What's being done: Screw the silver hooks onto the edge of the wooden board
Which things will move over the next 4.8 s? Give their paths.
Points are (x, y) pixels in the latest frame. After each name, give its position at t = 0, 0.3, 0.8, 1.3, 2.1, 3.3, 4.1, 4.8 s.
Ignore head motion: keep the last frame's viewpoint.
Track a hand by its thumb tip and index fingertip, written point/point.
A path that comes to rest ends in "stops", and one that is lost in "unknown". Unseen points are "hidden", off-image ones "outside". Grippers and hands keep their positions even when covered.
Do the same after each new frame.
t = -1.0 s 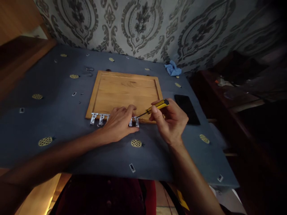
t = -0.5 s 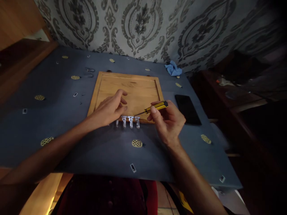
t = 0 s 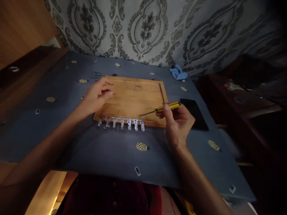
yellow and black screwdriver: (161, 109) (151, 109) (144, 109) stops
left hand: (112, 93)/(113, 86) (93, 89)/(93, 85) (80, 93)/(83, 93) (88, 97)/(89, 98) (95, 94)/(94, 95) (149, 107)/(152, 110) (143, 130)/(147, 113) (145, 131)/(147, 114)
right hand: (162, 104)/(163, 107) (155, 105)/(160, 104) (154, 104)/(157, 102) (160, 104)/(160, 104) (155, 108)/(153, 108) (150, 107)/(147, 112) (152, 117)/(151, 118) (150, 121)/(145, 121)

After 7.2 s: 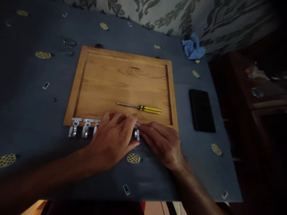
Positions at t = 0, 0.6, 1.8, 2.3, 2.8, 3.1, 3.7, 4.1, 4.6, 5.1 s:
yellow and black screwdriver: (140, 107) (140, 107) (191, 133) (174, 142) (171, 140) (168, 138) (160, 135) (164, 134) (169, 134) (163, 135)
right hand: (140, 131)/(135, 129) (141, 132)/(134, 127) (236, 125)/(214, 123) (218, 142)/(200, 131) (207, 139)/(192, 129) (203, 137)/(188, 128) (163, 130)/(170, 124) (173, 131)/(175, 111) (184, 132)/(181, 125) (165, 130)/(177, 129)

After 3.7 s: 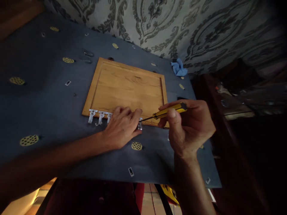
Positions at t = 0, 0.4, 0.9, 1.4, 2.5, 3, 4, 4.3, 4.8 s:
right hand: (166, 109)/(169, 108) (171, 110)/(171, 100) (177, 111)/(175, 110) (167, 109)/(173, 112) (167, 115)/(171, 110) (168, 115)/(169, 113) (174, 113)/(171, 102) (166, 117)/(172, 116) (168, 116)/(170, 115)

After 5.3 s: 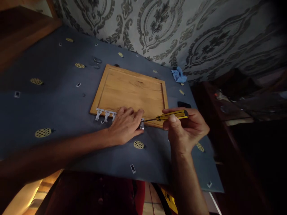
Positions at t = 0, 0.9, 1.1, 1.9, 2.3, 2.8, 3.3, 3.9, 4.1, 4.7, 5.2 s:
yellow and black screwdriver: (165, 117) (166, 116) (165, 115) (165, 115) (163, 114) (179, 115) (179, 114) (179, 114) (177, 114) (174, 114) (167, 113)
right hand: (168, 114)/(171, 114) (171, 111)/(173, 111) (168, 114)/(170, 109) (168, 113)/(170, 107) (163, 115)/(164, 110) (190, 112)/(193, 118) (185, 108)/(191, 116) (182, 109)/(188, 115) (179, 110)/(185, 116) (177, 109)/(183, 114) (169, 109)/(176, 112)

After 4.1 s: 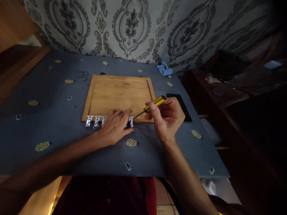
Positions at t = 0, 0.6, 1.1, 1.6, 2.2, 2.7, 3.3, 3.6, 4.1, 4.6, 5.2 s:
yellow and black screwdriver: (149, 107) (147, 107) (143, 108) (141, 110) (141, 110) (139, 110) (147, 109) (144, 110) (142, 111) (139, 111) (142, 110)
right hand: (149, 103)/(158, 107) (147, 103)/(155, 106) (144, 104)/(151, 106) (137, 110)/(141, 110) (138, 109)/(139, 107) (139, 109)/(139, 103) (150, 102)/(153, 108) (144, 104)/(150, 109) (140, 107)/(145, 109) (139, 110)/(138, 107) (143, 105)/(143, 107)

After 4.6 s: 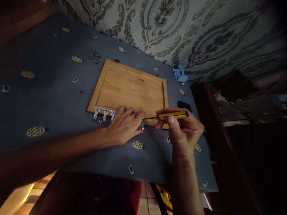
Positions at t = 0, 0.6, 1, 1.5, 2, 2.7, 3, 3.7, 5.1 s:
yellow and black screwdriver: (165, 116) (169, 116) (168, 117) (165, 116) (179, 117) (168, 115) (167, 116) (167, 115) (169, 116)
right hand: (166, 115)/(163, 112) (173, 111)/(168, 112) (169, 113)/(166, 114) (159, 115)/(164, 115) (185, 112)/(186, 117) (166, 110)/(171, 117) (164, 111)/(169, 119) (165, 109)/(170, 116) (170, 110)/(169, 118)

